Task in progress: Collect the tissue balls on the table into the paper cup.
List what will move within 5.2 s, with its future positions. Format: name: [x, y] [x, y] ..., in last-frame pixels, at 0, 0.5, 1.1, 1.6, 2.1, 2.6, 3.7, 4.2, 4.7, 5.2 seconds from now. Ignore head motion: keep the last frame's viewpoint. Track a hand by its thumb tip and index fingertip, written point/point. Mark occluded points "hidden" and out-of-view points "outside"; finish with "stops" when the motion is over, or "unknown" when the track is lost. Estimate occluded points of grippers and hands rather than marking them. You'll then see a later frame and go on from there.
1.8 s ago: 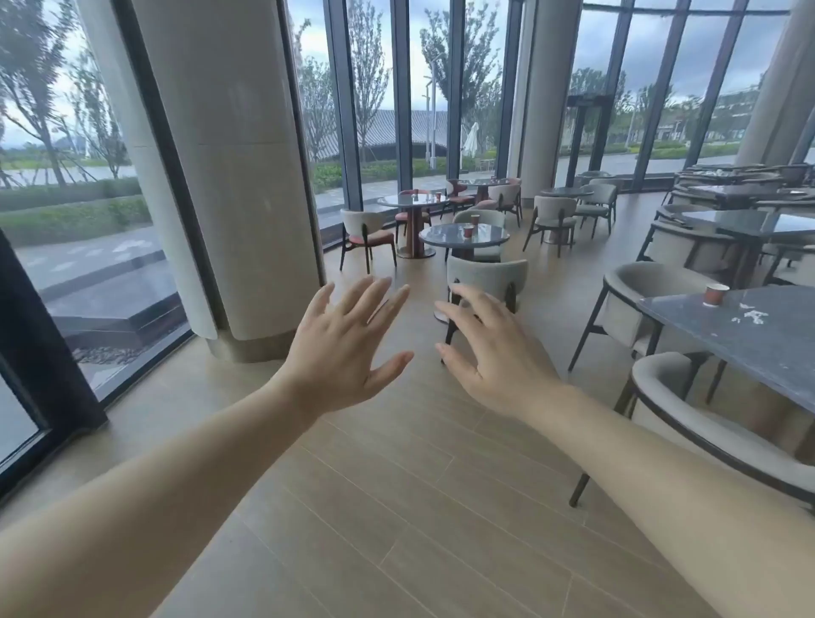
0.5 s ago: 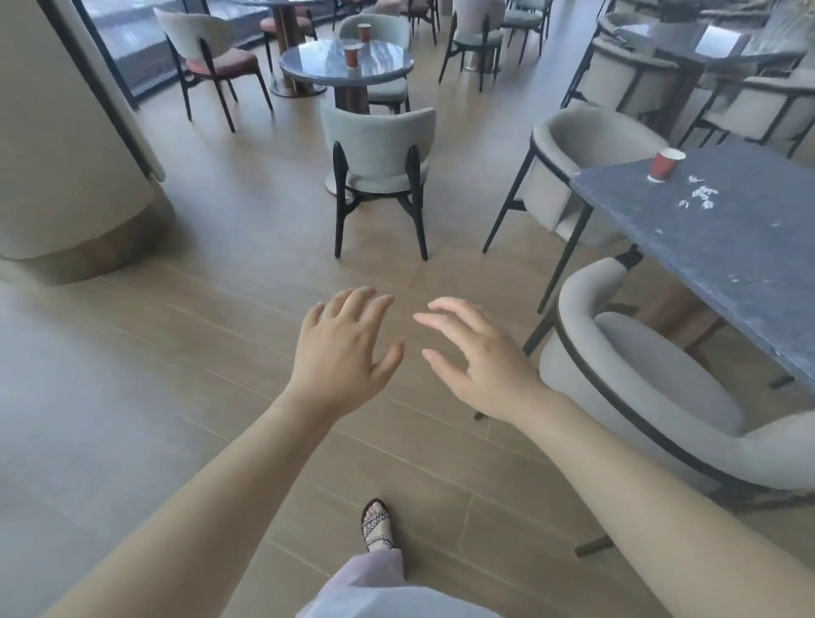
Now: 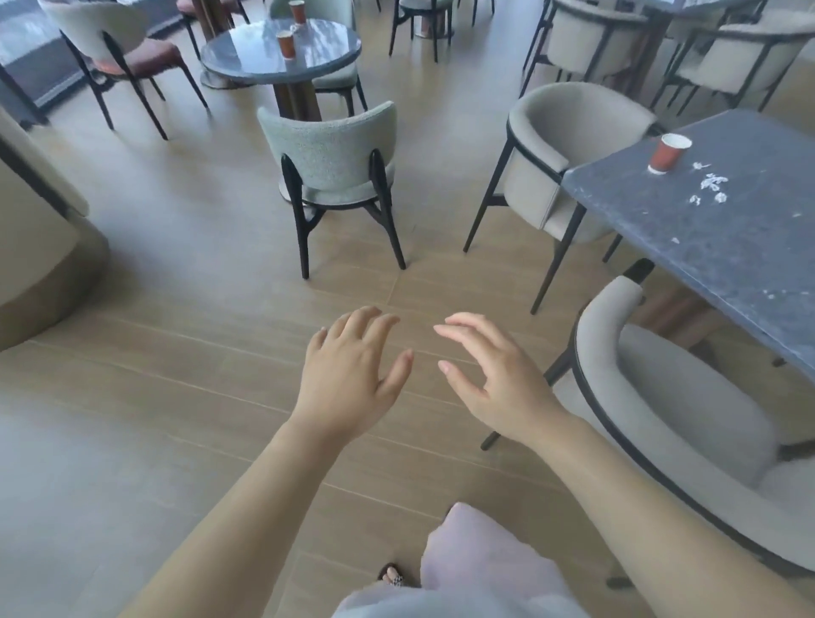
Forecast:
red paper cup: [669, 153] [669, 153] [669, 153] [669, 153] [669, 153] [673, 149] [686, 180] [691, 179] [687, 182] [683, 178]
small white tissue ball: [721, 198] [721, 198] [721, 198] [721, 198] [721, 198] [721, 198] [721, 198] [722, 194] [720, 174] [717, 153]
small white tissue ball: [694, 200] [694, 200] [694, 200] [694, 200] [694, 200] [694, 200] [696, 200] [723, 196] [716, 203] [723, 151]
left hand: [410, 350]/[394, 321] [497, 208]/[490, 192] [570, 143]/[570, 134] [621, 99]/[627, 91] [686, 118]/[692, 114] [685, 134]/[691, 134] [690, 152]/[699, 160] [698, 155]/[716, 148] [691, 161]/[721, 142] [695, 156]/[706, 142]
right hand: [444, 362]/[437, 330] [506, 213]/[503, 201] [580, 142]/[579, 139] [632, 99]/[632, 97] [705, 115]/[704, 114] [714, 140]/[715, 140] [690, 193]/[698, 190] [721, 190]/[718, 187] [715, 197]/[713, 196] [717, 146]/[721, 141]

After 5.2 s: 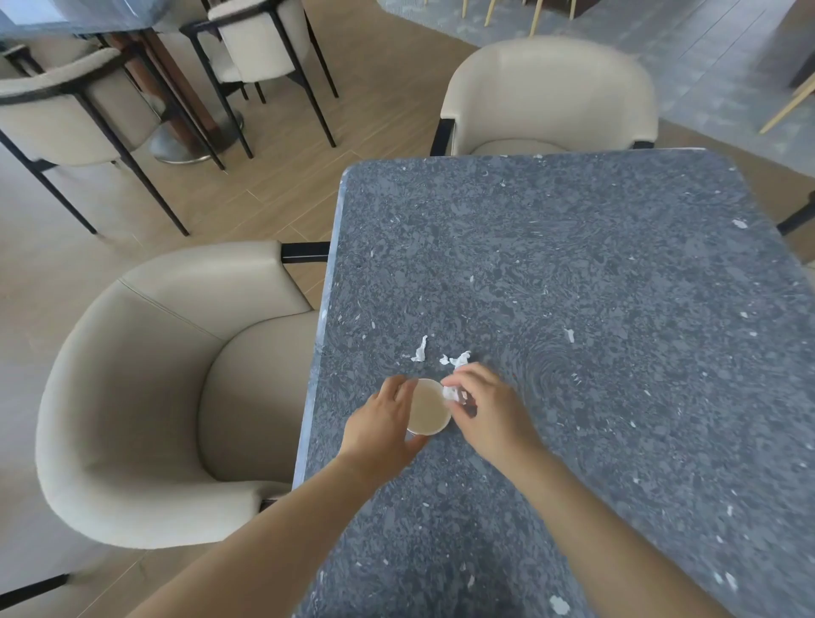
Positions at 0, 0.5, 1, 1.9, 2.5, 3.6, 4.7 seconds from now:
red paper cup: [427, 406] [405, 387] [385, 355] [399, 370] [414, 368] [419, 365] [409, 344]
left hand: [432, 430]/[417, 376] [412, 408]/[388, 360] [394, 371]/[359, 326] [409, 385]/[378, 341] [418, 383]/[401, 332] [415, 388]/[404, 331] [402, 355]/[397, 346]
right hand: [448, 400]/[444, 387] [431, 390]/[431, 368] [431, 361]/[428, 337] [421, 341]/[419, 341] [465, 369]/[460, 350] [454, 355]/[452, 350] [452, 366]/[449, 349]

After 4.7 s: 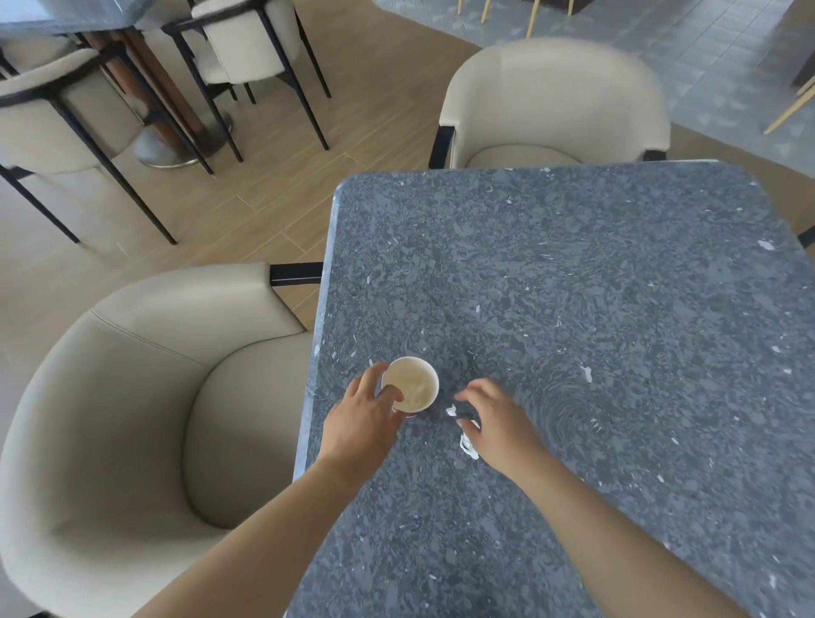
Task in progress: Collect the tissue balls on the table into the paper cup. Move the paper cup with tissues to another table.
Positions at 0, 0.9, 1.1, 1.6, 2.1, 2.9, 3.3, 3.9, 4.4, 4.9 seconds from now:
red paper cup: [411, 386] [426, 411] [426, 412] [435, 418] [434, 444] [426, 453] [381, 477] outside outside outside
curled white tissue: [469, 445] [469, 445] [469, 445] [467, 452] [483, 433] hidden hidden hidden hidden hidden
left hand: [404, 407]/[398, 395] [419, 436]/[411, 417] [416, 438]/[412, 415] [422, 440]/[417, 433] [421, 463]/[417, 454] [419, 464]/[414, 457] [385, 499]/[378, 468] outside/[126, 598] outside outside
right hand: [460, 415]/[456, 394] [447, 409]/[444, 393] [482, 423]/[475, 406] [472, 457]/[461, 437] [483, 433]/[478, 425] [445, 478]/[438, 462] [399, 494]/[401, 490] outside outside outside

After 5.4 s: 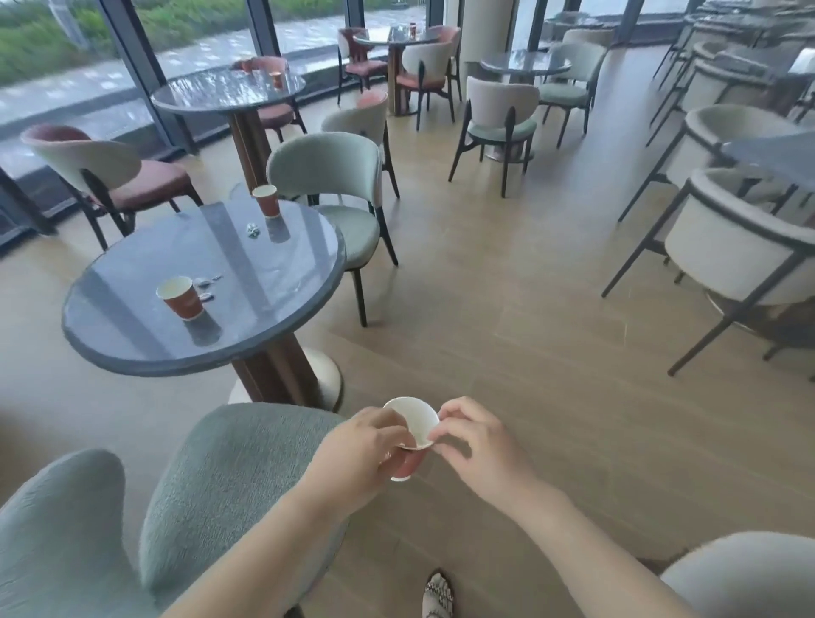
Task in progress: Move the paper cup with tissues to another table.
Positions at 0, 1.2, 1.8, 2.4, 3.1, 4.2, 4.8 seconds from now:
red paper cup: [409, 435] [362, 232] [290, 215] [245, 237] [222, 251] [216, 244] [217, 243]
red paper cup: [181, 298] [181, 298] [181, 298] [181, 298] [181, 298] [170, 287] [163, 282]
left hand: [403, 453]/[414, 449] [350, 233]/[353, 222] [292, 218]/[286, 212] [253, 229]/[238, 227] [198, 259]/[200, 254] [178, 279]/[187, 271] [163, 276]/[162, 269]
right hand: [433, 446]/[430, 444] [372, 223]/[370, 224] [302, 206]/[299, 206] [257, 223]/[255, 225] [233, 237]/[232, 243] [220, 239]/[216, 242] [210, 270]/[197, 273]

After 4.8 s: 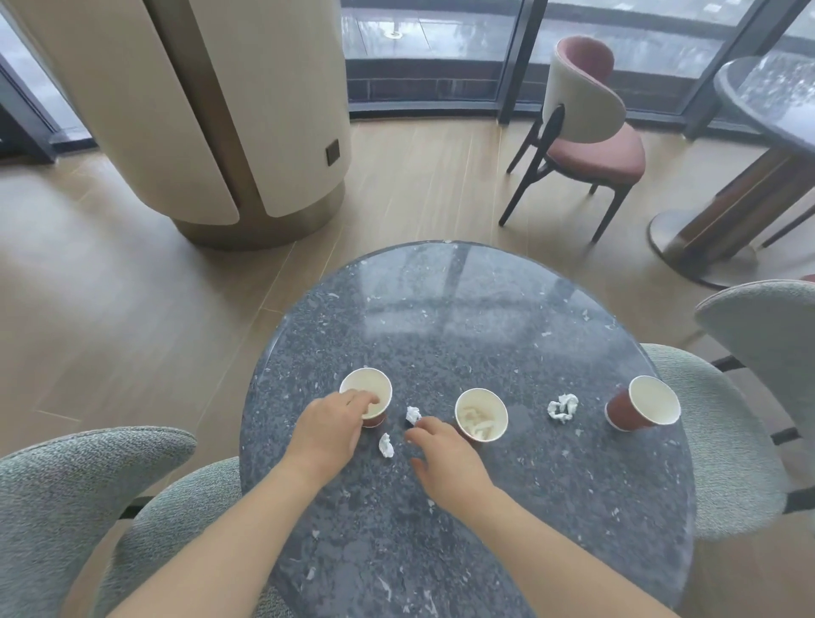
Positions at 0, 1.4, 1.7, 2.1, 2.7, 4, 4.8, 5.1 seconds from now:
red paper cup: [367, 396] [351, 423] [360, 447] [363, 449] [358, 410] [372, 448] [371, 395] [372, 390]
white tissue wad: [413, 415] [400, 435] [387, 438] hidden hidden hidden hidden hidden
left hand: [355, 413]/[373, 396] [347, 450]/[364, 449] [353, 477]/[367, 471] [366, 486]/[364, 455] [372, 435]/[347, 379] [388, 480]/[364, 415] [386, 417]/[362, 367] [388, 413]/[364, 363]
right hand: [414, 456]/[404, 432] [405, 441]/[388, 429] [383, 451]/[376, 422] [407, 456]/[395, 429] [399, 444]/[388, 422] [399, 445]/[394, 418] [410, 445]/[397, 425] [423, 439]/[404, 433]

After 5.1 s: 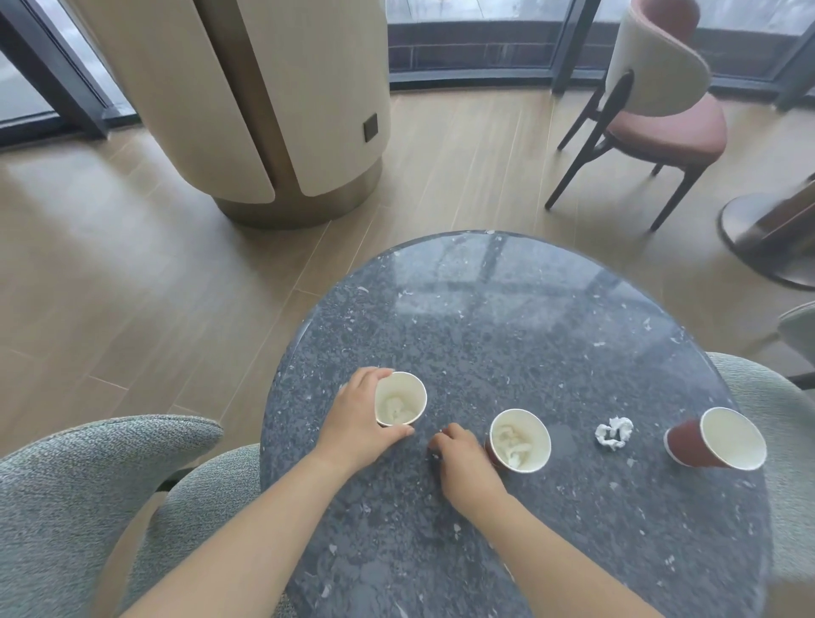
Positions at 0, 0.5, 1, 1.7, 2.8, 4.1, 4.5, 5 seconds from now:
red paper cup: [518, 441] [518, 441] [518, 441] [518, 441] [606, 461] [591, 427] [579, 420] [574, 421]
red paper cup: [399, 399] [399, 438] [442, 490] [553, 520] [785, 429] [725, 398] [724, 410] [724, 410]
large crumpled white tissue ball: [614, 433] [614, 433] [614, 433] [614, 433] [614, 433] [614, 433] [602, 436] [595, 443]
left hand: [414, 429]/[391, 370] [415, 474]/[393, 406] [463, 538]/[440, 444] [585, 583]/[576, 494] [607, 491]/[622, 485] [596, 447]/[605, 441] [592, 451]/[590, 428] [590, 449]/[575, 415]
right hand: [451, 457]/[431, 447] [447, 460]/[426, 446] [472, 510]/[448, 487] [587, 564]/[571, 553] outside [715, 422]/[700, 401] [625, 442]/[605, 417] [622, 445]/[608, 441]

